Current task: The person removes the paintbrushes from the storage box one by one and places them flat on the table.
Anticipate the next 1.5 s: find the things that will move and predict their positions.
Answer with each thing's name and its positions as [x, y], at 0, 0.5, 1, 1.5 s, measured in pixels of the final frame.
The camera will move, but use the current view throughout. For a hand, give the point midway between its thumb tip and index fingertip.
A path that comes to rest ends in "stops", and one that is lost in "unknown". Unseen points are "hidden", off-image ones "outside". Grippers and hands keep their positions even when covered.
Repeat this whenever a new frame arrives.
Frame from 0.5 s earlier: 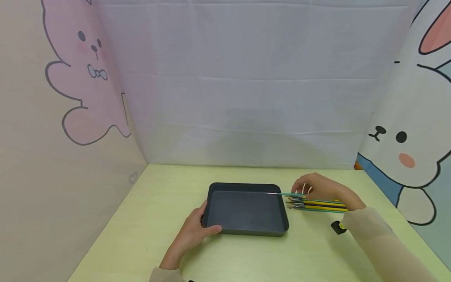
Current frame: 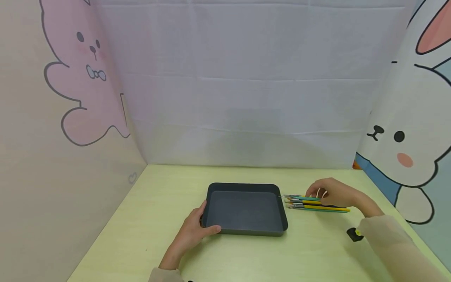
teal paintbrush: [303, 198] [311, 206] [312, 210] hidden
right hand: [311, 200] [319, 207] [321, 212] unknown

